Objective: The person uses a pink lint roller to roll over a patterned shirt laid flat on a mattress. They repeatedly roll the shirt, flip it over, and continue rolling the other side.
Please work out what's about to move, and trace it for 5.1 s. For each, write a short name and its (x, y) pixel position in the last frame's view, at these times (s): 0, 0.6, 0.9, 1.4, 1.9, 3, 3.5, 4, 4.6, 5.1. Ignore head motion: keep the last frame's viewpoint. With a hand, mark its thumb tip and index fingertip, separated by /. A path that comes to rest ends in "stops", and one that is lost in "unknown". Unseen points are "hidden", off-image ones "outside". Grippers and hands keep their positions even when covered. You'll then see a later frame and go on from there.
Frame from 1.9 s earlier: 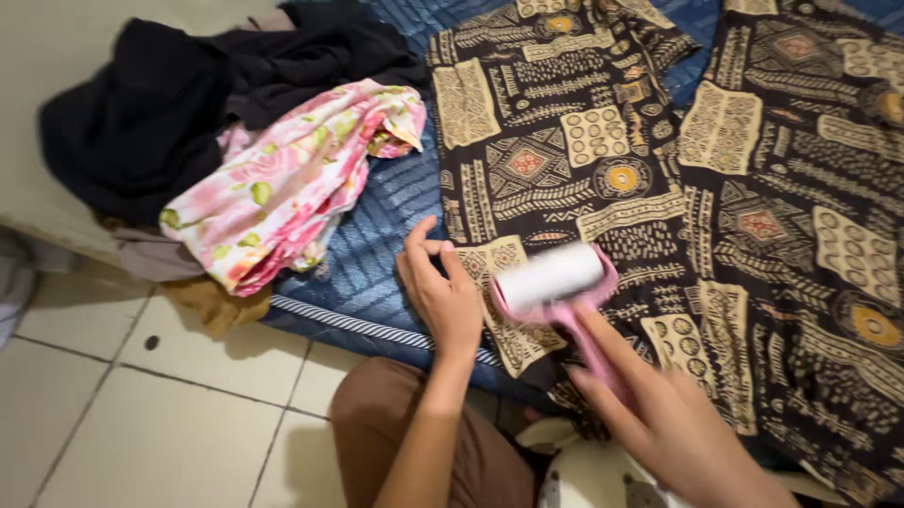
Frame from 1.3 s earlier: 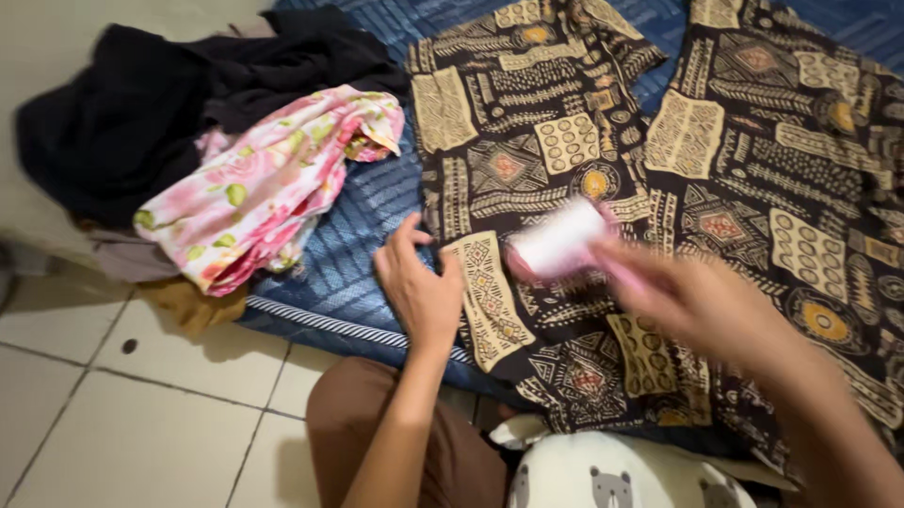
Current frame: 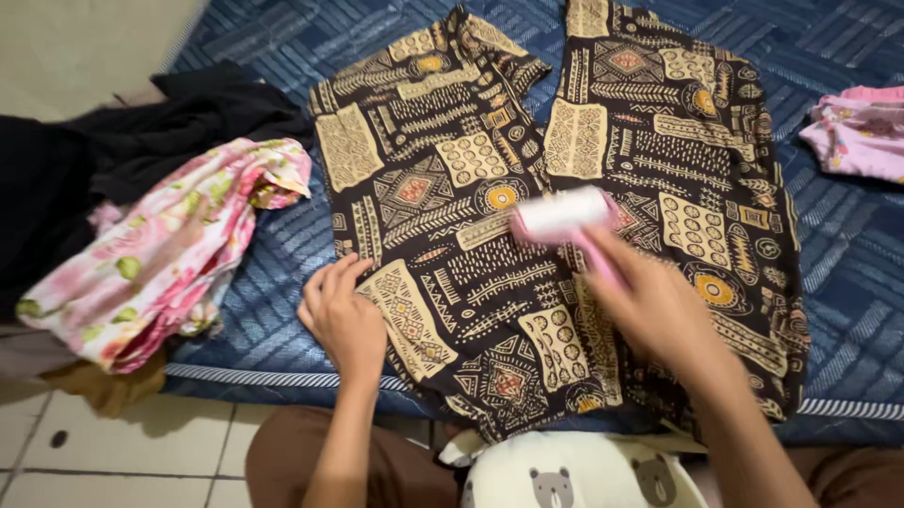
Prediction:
pink lint roller: (572, 230) (760, 386) (672, 252) (783, 356) (738, 169) (727, 238) (706, 242) (711, 365) (649, 180) (829, 307)
left hand: (358, 297)/(369, 265) (404, 289)/(408, 257) (612, 340)/(612, 295) (620, 357)/(622, 304) (621, 354)/(621, 300) (619, 355)/(621, 302) (620, 353)/(621, 301) (619, 355)/(620, 302) (616, 354)/(616, 303) (606, 356)/(593, 290)
right hand: (595, 280)/(593, 236) (821, 444)/(803, 383) (710, 302)/(710, 265) (854, 424)/(852, 372) (778, 198)/(787, 176) (747, 289)/(769, 243) (734, 291)/(748, 250) (754, 459)/(771, 388) (670, 218)/(671, 177) outside

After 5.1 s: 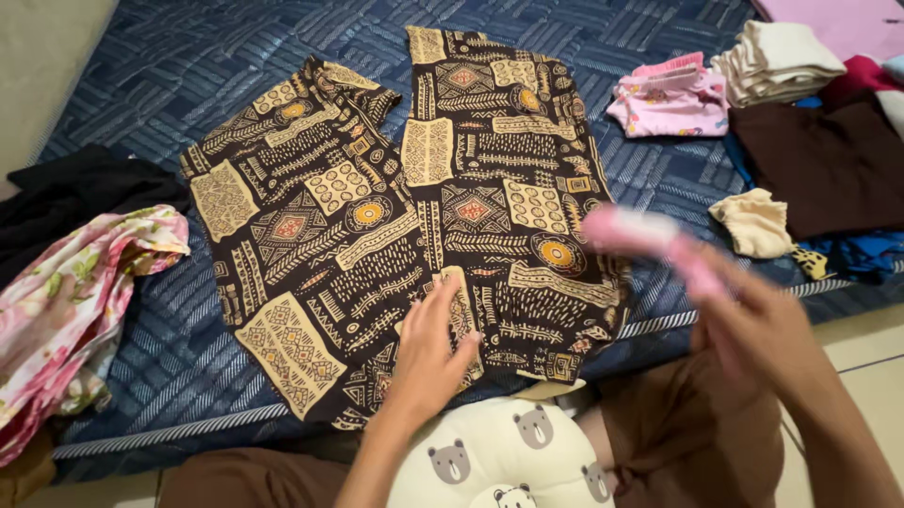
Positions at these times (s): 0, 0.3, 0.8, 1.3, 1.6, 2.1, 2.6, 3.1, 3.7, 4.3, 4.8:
pink lint roller: (657, 247) (692, 204) (683, 206) stops
black and tan patterned garment: (417, 229) (417, 229) (417, 252) (431, 323) (421, 318) (418, 303) (385, 317) (394, 318) (395, 314) (415, 257) (392, 278)
left hand: (470, 333)/(450, 279) (335, 347)/(301, 298) (291, 374)/(288, 341) (222, 495)/(226, 465) (317, 377)/(297, 352) (438, 300)/(431, 286) (489, 295)/(472, 297) (488, 285)/(482, 284) (489, 405)/(491, 405) (455, 232)/(445, 203) (572, 447)/(551, 370)
right hand: (695, 288)/(691, 245) (679, 252)/(704, 203) (608, 292)/(586, 257) (715, 419)/(663, 386) (635, 305)/(628, 282) (565, 233)/(546, 219) (562, 337)/(552, 302) (615, 259)/(615, 255) (723, 395)/(689, 382) (596, 254)/(591, 215) (567, 258)/(564, 227)

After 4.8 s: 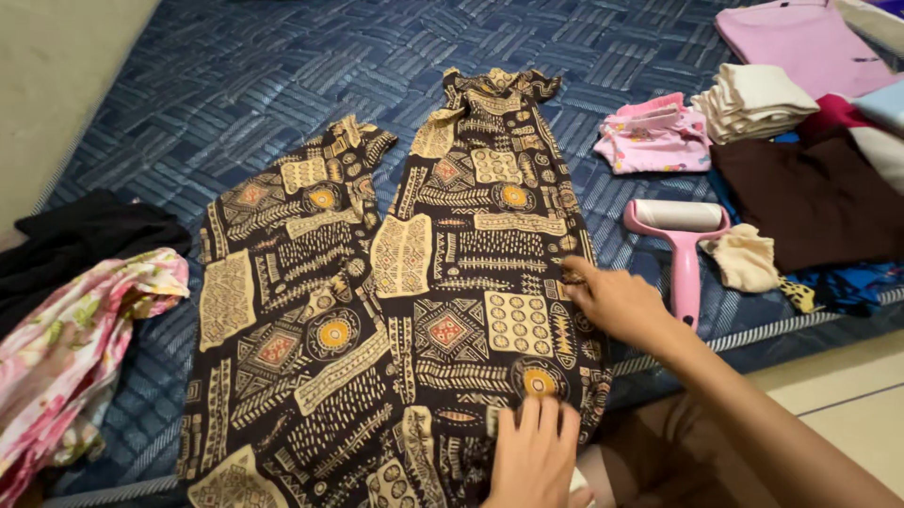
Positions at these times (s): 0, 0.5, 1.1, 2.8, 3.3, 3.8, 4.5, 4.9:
black and tan patterned garment: (398, 310) (413, 324) (428, 330) (401, 297) (403, 302) (412, 311) (435, 330) (437, 348)
left hand: (582, 490)/(559, 408) outside/(593, 484) (292, 343)/(285, 323) (131, 227)/(100, 213) (263, 409)/(220, 373) (280, 455)/(282, 415) outside/(275, 497) outside
right hand: (573, 292)/(570, 260) (632, 358)/(612, 305) (404, 282)/(397, 247) (347, 108)/(373, 87) (404, 409)/(386, 372) (427, 489)/(383, 426) outside/(484, 490) outside

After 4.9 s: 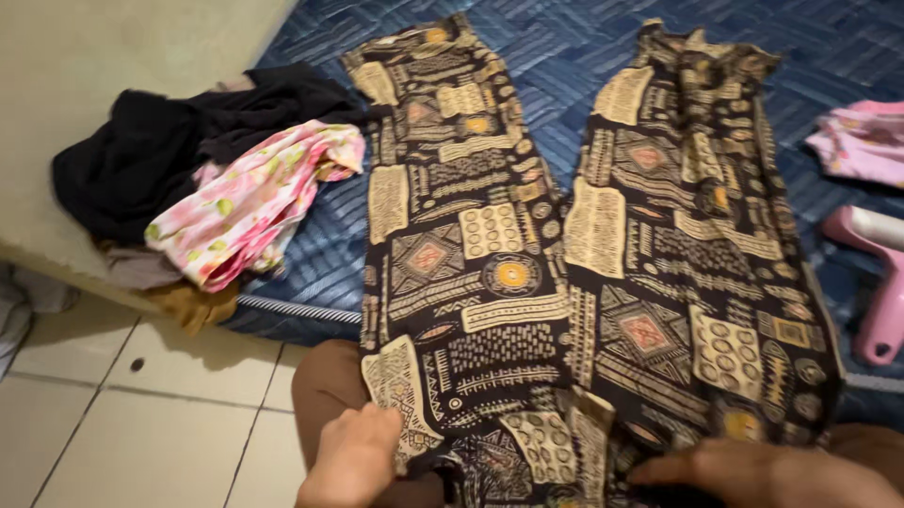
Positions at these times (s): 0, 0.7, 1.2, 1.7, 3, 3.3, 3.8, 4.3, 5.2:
pink lint roller: (879, 257) (879, 257) (879, 257) (879, 257) (771, 290) (771, 142) (769, 289) (733, 262) (709, 348)
black and tan patterned garment: (576, 275) (575, 241) (580, 208) (548, 199) (586, 227) stops
left hand: (389, 443)/(394, 430) (735, 353)/(725, 333) (638, 178)/(636, 166) (573, 137)/(580, 121) (804, 465)/(816, 447) (779, 459)/(783, 420) (582, 242)/(572, 217) stops
right hand: (679, 493)/(634, 466) (854, 289)/(845, 273) (811, 186)/(799, 171) (786, 131)/(792, 123) (839, 360)/(852, 295) (780, 173)/(797, 151) (816, 343)/(825, 277) (759, 316)/(786, 258) (730, 396)/(743, 349)

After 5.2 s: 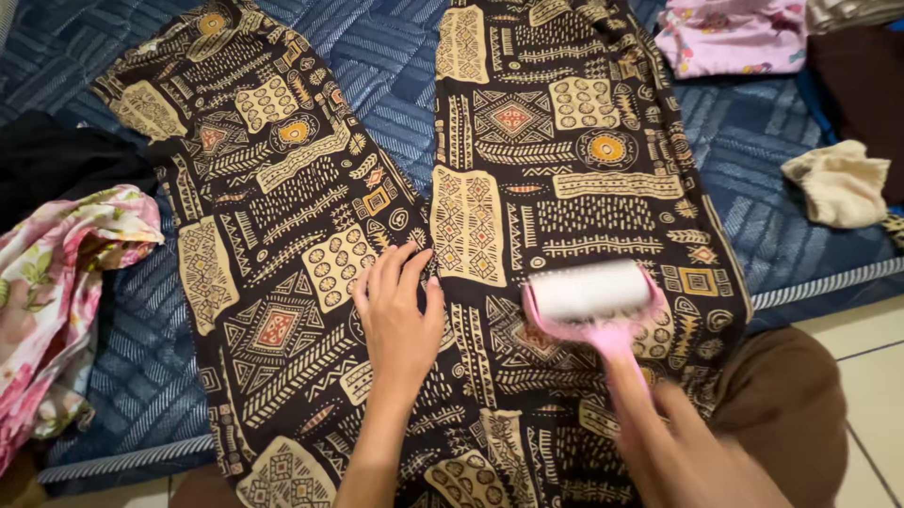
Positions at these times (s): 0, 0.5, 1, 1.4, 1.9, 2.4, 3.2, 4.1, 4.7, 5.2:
pink lint roller: (600, 320) (517, 107) (542, 300) (483, 134) (489, 242) (519, 284) (532, 219) (581, 225) (552, 111) (685, 341)
left hand: (430, 282)/(423, 256) (428, 286)/(422, 260) (421, 288)/(415, 254) (421, 284)/(418, 253) (423, 280)/(420, 266) (425, 287)/(420, 276) (429, 290)/(420, 288) (437, 291)/(429, 287) (439, 284)/(431, 280) (426, 296)/(418, 288)
right hand: (617, 404)/(618, 348) (503, 159)/(514, 122) (557, 395)/(548, 319) (480, 193)/(487, 163) (500, 328)/(504, 283) (537, 351)/(518, 290) (549, 272)/(544, 236) (619, 274)/(602, 238) (560, 145)/(557, 127) (709, 406)/(718, 348)

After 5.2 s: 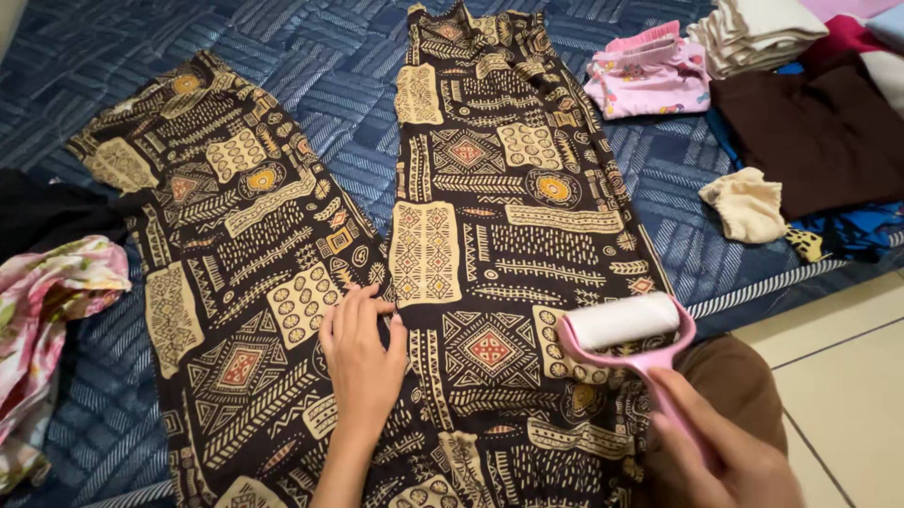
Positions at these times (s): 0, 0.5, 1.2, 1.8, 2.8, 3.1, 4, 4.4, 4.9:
pink lint roller: (636, 349) (559, 153) (573, 138) (589, 291) (473, 210) (457, 215) (468, 245) (522, 316) (547, 243)
left hand: (394, 319)/(386, 311) (402, 316)/(395, 309) (400, 313)/(391, 296) (397, 317)/(389, 295) (406, 316)/(397, 296) stops
right hand: (651, 404)/(654, 350) (570, 184)/(571, 159) (564, 165)/(574, 162) (608, 333)/(597, 296) (489, 251)/(481, 225) (464, 261)/(462, 239) (491, 281)/(484, 252) (541, 369)/(534, 323) (588, 281)/(576, 251)

